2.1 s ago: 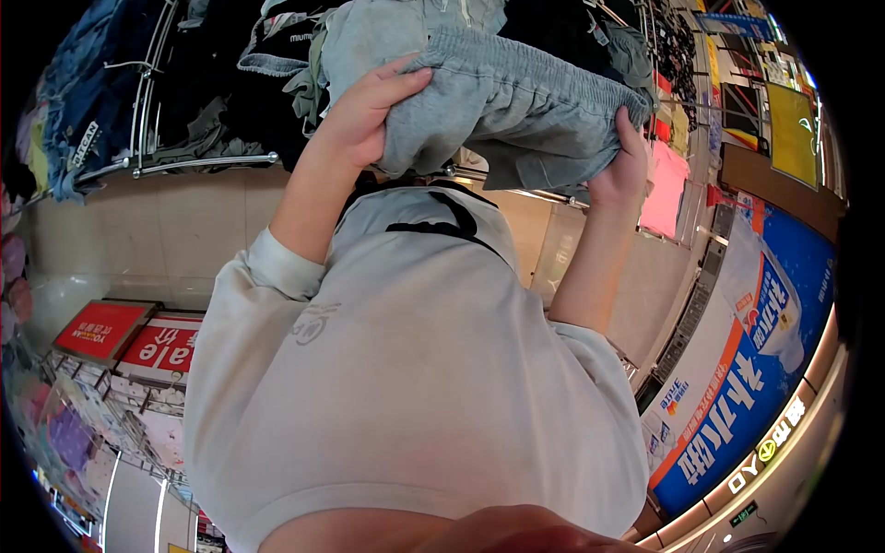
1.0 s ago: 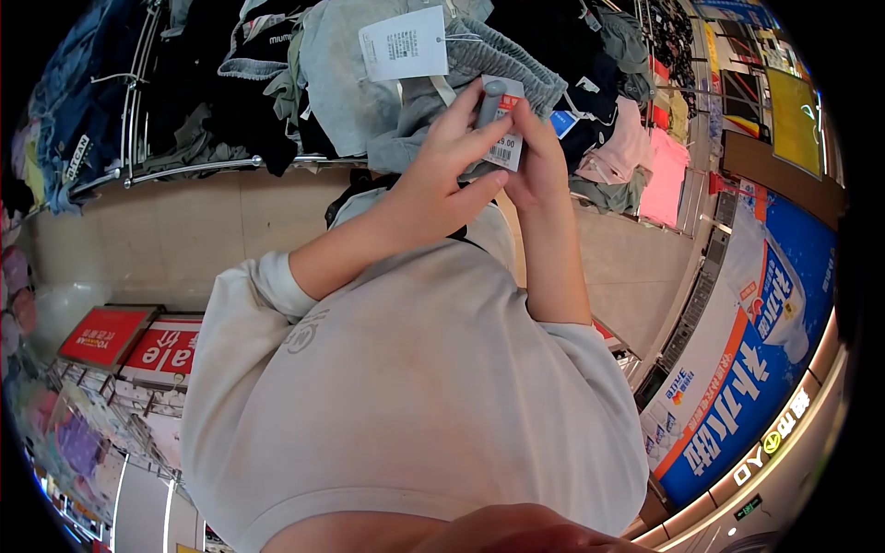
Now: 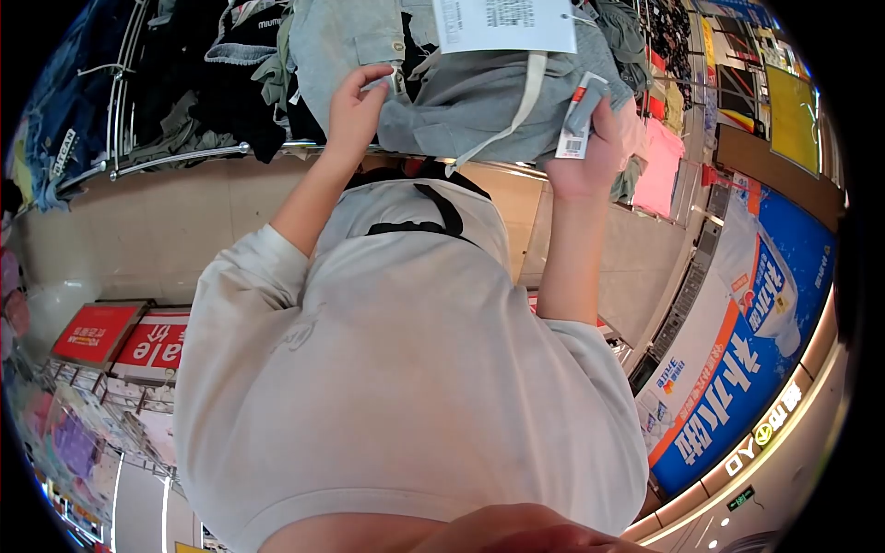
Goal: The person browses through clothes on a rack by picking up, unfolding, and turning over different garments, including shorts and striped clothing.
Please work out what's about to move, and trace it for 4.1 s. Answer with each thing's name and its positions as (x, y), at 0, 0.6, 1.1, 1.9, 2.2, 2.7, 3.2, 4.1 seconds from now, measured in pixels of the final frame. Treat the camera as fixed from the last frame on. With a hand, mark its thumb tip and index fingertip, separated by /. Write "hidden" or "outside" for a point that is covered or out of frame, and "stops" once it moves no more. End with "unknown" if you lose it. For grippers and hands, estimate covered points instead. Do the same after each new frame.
gray-green drawstring pants: (491, 104) (532, 102) (533, 118) (587, 80) (583, 91) (515, 100) (486, 80) (372, 110)
left hand: (385, 85)/(390, 71) (403, 108)/(406, 112) (406, 102)/(416, 80) (447, 96)/(440, 75) (514, 64)/(539, 46) (537, 56)/(540, 36) (480, 5)/outside (372, 35)/(383, 48)
right hand: (601, 95)/(583, 82) (648, 124)/(627, 88) (668, 170)/(679, 138) (717, 119)/(711, 89) (532, 174)/(539, 109) (596, 108)/(599, 92) (551, 82)/(523, 64) (432, 109)/(414, 105)

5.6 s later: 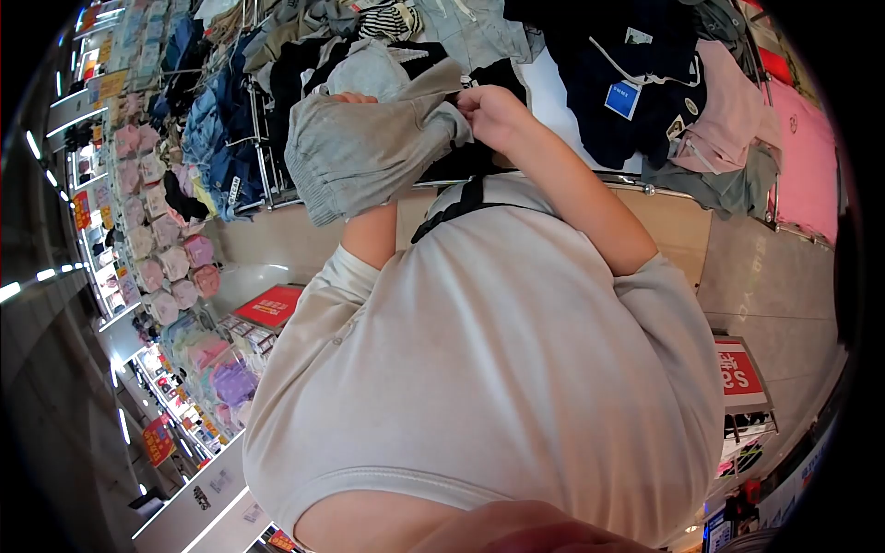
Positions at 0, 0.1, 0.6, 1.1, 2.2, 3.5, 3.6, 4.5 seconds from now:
gray-green drawstring pants: (376, 149) (376, 145) (403, 151) (404, 145) (428, 167) (475, 139) (483, 136) (515, 159)
left hand: (376, 105)/(363, 108) (383, 98)/(379, 100) (392, 99)/(403, 97) (362, 88)/(379, 83) (451, 128)/(462, 106) (426, 108)/(461, 94) (438, 107)/(474, 96) (469, 182)/(493, 146)
right hand: (455, 103)/(444, 96) (454, 103)/(440, 95) (435, 90)/(444, 90) (446, 125)/(443, 126) (504, 131)/(496, 118) (541, 43)/(532, 40) (547, 40)/(540, 39) (559, 76)/(547, 73)

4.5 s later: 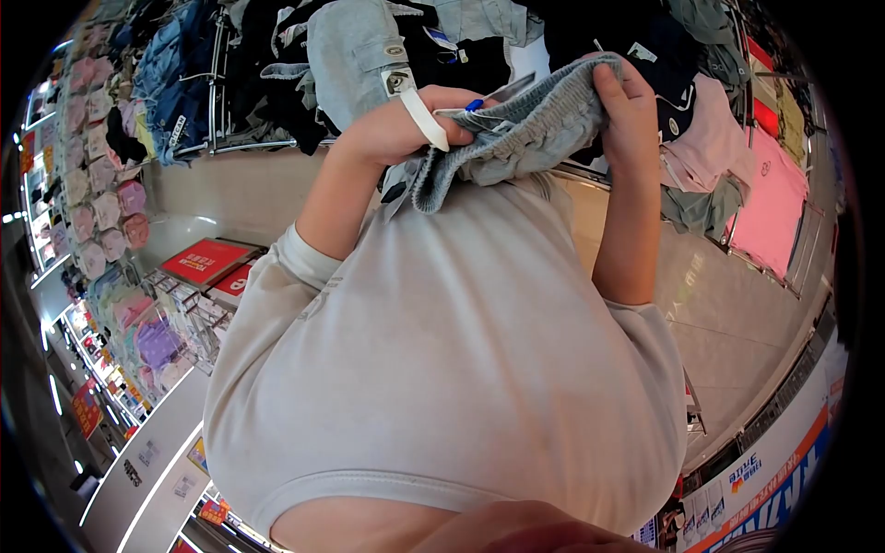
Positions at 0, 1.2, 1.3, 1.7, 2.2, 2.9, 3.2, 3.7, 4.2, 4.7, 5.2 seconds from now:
gray-green drawstring pants: (526, 131) (462, 86) (460, 86) (463, 93) (463, 95) (464, 79) (466, 74) (481, 70) (479, 65) (473, 68) (476, 75)
left hand: (475, 143)/(501, 114) (396, 70)/(425, 49) (396, 72)/(423, 48) (397, 87)/(426, 55) (389, 96)/(418, 58) (398, 88)/(417, 36) (388, 84)/(400, 44) (406, 80)/(414, 37) (408, 61)/(411, 15) (402, 65)/(402, 19) (373, 69)/(356, 17)
right hand: (593, 65)/(578, 59) (527, 65)/(497, 54) (527, 66)/(498, 54) (534, 76)/(501, 59) (538, 80)/(505, 62) (537, 65)/(505, 50) (545, 63)/(517, 46) (558, 67)/(529, 46) (558, 60)/(528, 40) (549, 61)/(519, 44) (595, 73)/(563, 41)

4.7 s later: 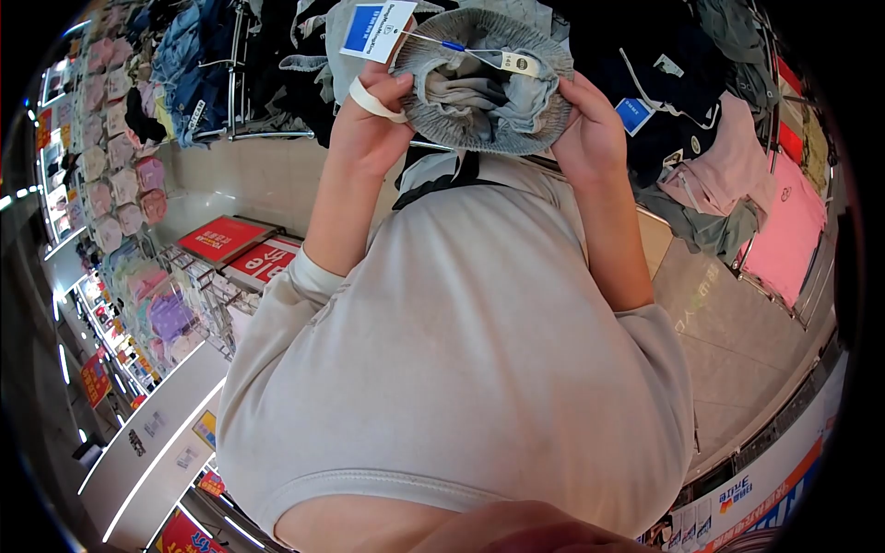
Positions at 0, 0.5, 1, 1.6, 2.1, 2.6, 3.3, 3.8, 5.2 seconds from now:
gray-green drawstring pants: (484, 86) (486, 95) (494, 100) (504, 116) (500, 126) (477, 137) (477, 168) (470, 157) (423, 119)
left hand: (409, 84)/(413, 32) (382, 85)/(365, 28) (349, 78)/(347, 44) (379, 101)/(419, 84) (356, 110)/(407, 80) (342, 119)/(380, 78) (443, 202)/(465, 142) (410, 139)/(417, 111) (346, 96)/(355, 68)
right hand: (565, 80)/(535, 59) (612, 97)/(580, 61) (643, 102)/(618, 66) (629, 106)/(603, 76) (632, 120)/(606, 92) (614, 132)/(587, 112) (497, 117)/(480, 116) (682, 126)/(681, 97) (530, 93)/(533, 66)

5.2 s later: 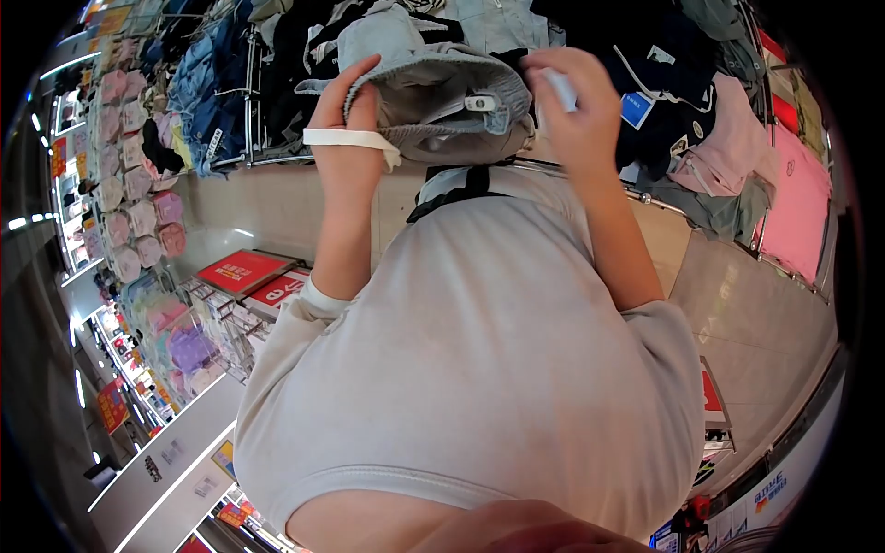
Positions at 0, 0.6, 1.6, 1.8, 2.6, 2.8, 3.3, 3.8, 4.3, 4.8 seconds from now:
gray-green drawstring pants: (442, 108) (417, 106) (335, 70) (303, 72) (317, 103) (313, 103) (290, 98) (309, 85) (284, 91) (284, 103)
left hand: (369, 90)/(377, 64) (335, 81)/(346, 54) (275, 75)/(296, 57) (262, 94)/(278, 59) (264, 126)/(264, 69) (259, 122)/(260, 69) (257, 108)/(272, 58) (260, 96)/(274, 50) (261, 102)/(268, 55) (251, 115)/(256, 65)
right hand: (537, 76)/(536, 51) (476, 144)/(490, 130) (380, 14)/(374, 1) (355, 57)/(355, 8) (386, 127)/(383, 109) (380, 128)/(376, 109) (330, 106)/(328, 99) (335, 121)/(353, 97) (292, 100)/(292, 94) (315, 102)/(317, 97)

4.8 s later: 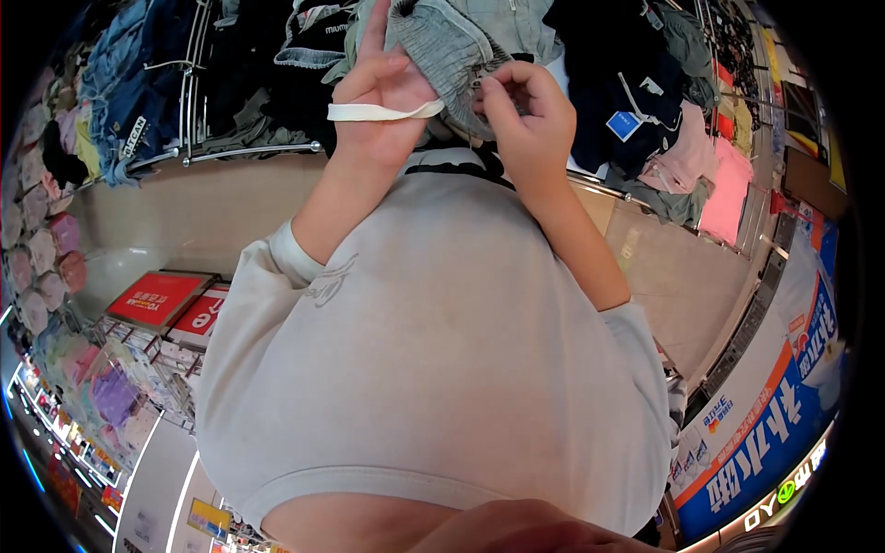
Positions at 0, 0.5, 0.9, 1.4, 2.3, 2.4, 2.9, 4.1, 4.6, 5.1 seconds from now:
gray-green drawstring pants: (445, 66) (458, 95) (493, 89) (559, 91) (559, 26) (558, 30) (589, 66) (510, 36) (510, 36) hidden
gray-green drawstring pants: (512, 25) (512, 25) (512, 25) (512, 25) (512, 25) (512, 25) (512, 25) outside outside outside
left hand: (404, 64)/outside (411, 100)/(421, 30) (483, 148)/(504, 83) (462, 168)/(479, 156) (423, 93)/(426, 69) (419, 85)/(421, 52) (428, 100)/(431, 56) (429, 87)/(433, 49) (436, 73)/(435, 41) (490, 13)/(520, 32)
right hand: (488, 83)/(491, 78) (455, 154)/(489, 69) (493, 125)/(501, 93) (636, 98)/(626, 74) (652, 42)/(640, 22) (654, 44)/(643, 26) (666, 86)/(662, 76) (496, 0)/outside outside/(507, 3) (500, 99)/(495, 89)

